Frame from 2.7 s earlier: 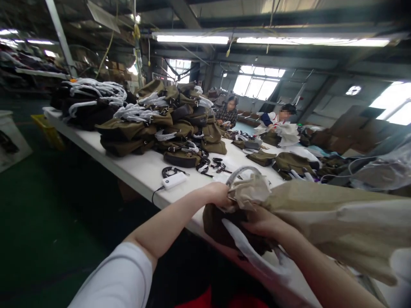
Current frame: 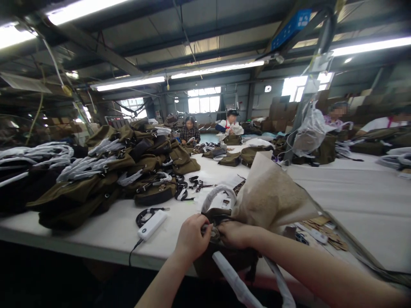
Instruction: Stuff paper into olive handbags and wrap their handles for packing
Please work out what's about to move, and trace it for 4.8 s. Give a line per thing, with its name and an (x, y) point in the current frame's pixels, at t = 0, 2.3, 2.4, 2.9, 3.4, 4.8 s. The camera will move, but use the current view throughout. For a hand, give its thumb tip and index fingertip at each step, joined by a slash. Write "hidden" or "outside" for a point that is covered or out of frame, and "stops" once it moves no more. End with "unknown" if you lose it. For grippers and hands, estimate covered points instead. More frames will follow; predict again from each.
olive handbag with white-wrapped handles: (225, 252) (236, 257) (236, 255) (236, 249) (229, 247) (236, 248)
large beige stuffing paper sheet: (270, 198) (240, 238) (239, 238) (249, 235) (250, 239) hidden
left hand: (209, 225)/(208, 229) (227, 241)/(227, 239) (225, 242)/(227, 241) (261, 250)/(251, 216) (263, 256)/(259, 230) unknown
right hand: (220, 238)/(216, 236) (264, 234)/(239, 218) (259, 235)/(238, 229) (259, 231)/(248, 228) (233, 198)/(235, 205) (250, 214)/(255, 218)

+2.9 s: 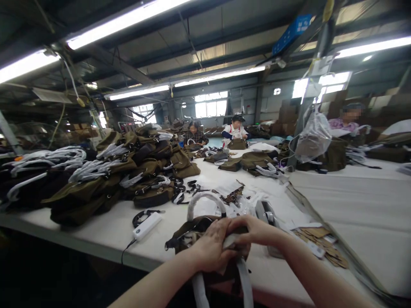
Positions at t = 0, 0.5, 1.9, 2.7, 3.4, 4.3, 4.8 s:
left hand: (235, 255)/(231, 221) (235, 261)/(237, 235) unknown
right hand: (235, 236)/(226, 233) (219, 203)/(221, 210) (233, 219)/(239, 224) (243, 218)/(255, 237) (246, 221)/(249, 218) (217, 231)/(220, 237) (225, 223)/(228, 228)

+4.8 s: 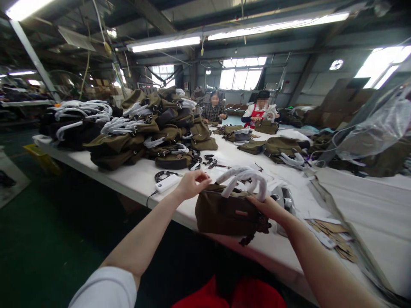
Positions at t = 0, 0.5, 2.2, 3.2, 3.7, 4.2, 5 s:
olive handbag with white-wrapped handles: (230, 214) (241, 206) (241, 218) (233, 220) (238, 218) (231, 214) (232, 211)
left hand: (208, 183)/(207, 183) (224, 205)/(214, 184) (274, 224)/(268, 207) (261, 210)/(253, 213) (250, 203)/(240, 207) (199, 177)/(195, 180) (215, 181)/(214, 187)
right hand: (248, 198)/(249, 203) (258, 194)/(255, 199) unknown

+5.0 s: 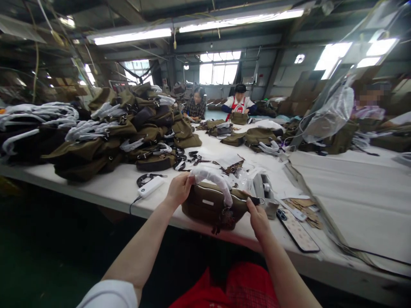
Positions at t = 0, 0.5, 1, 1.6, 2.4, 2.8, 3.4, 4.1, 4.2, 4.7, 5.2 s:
olive handbag with white-wrapped handles: (214, 205) (183, 274) (179, 282) (179, 275) (190, 269) (192, 271) (205, 255) (197, 251) (196, 253) (193, 256) (188, 263)
white handle tie strip: hidden hidden hidden hidden hidden hidden hidden hidden (243, 181) (194, 252) (198, 247)
left hand: (193, 178)/(194, 184) (171, 218)/(177, 228) (181, 230)/(178, 227) (173, 219)/(177, 232) (187, 215)/(186, 226) (190, 217)/(190, 206) (206, 228)/(207, 220) (199, 215)/(198, 219) (197, 213)/(196, 217) (187, 201)/(187, 212) (197, 212)/(198, 220)
right hand: (248, 199)/(242, 193) (218, 232)/(214, 232) (198, 228)/(201, 236) (203, 236)/(198, 235) (208, 219)/(205, 226) (199, 234)/(196, 226) (207, 236)/(206, 229) unknown

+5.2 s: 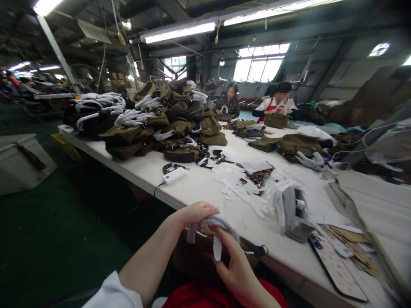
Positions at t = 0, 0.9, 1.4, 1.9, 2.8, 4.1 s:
olive handbag with white-wrapped handles: (205, 255) (208, 261) (209, 260) (209, 257) (210, 256) (238, 206)
white handle tie strip: (216, 243) (227, 219) (225, 219) (221, 215) (221, 215) (246, 163)
left hand: (220, 210)/(219, 218) (223, 218)/(227, 225) (227, 216)/(217, 227) (224, 217)/(216, 228) (216, 205)/(222, 213) (252, 171)/(251, 164)
right hand: (218, 257)/(212, 227) (228, 215)/(229, 223) (228, 208)/(228, 211) (225, 218)/(221, 216) (229, 203)/(232, 214) (265, 265)/(265, 284)

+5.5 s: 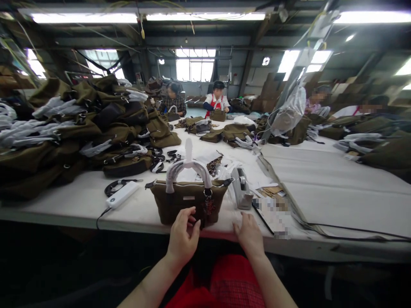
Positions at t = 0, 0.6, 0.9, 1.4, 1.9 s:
left hand: (197, 222)/(197, 210) (203, 226)/(206, 217) (213, 232)/(217, 233) (229, 249)/(230, 249) (228, 253)/(232, 235)
right hand: (236, 221)/(238, 215) (243, 222)/(243, 226) (241, 229)/(242, 236) (238, 234)/(242, 241) (235, 249)/(240, 264)

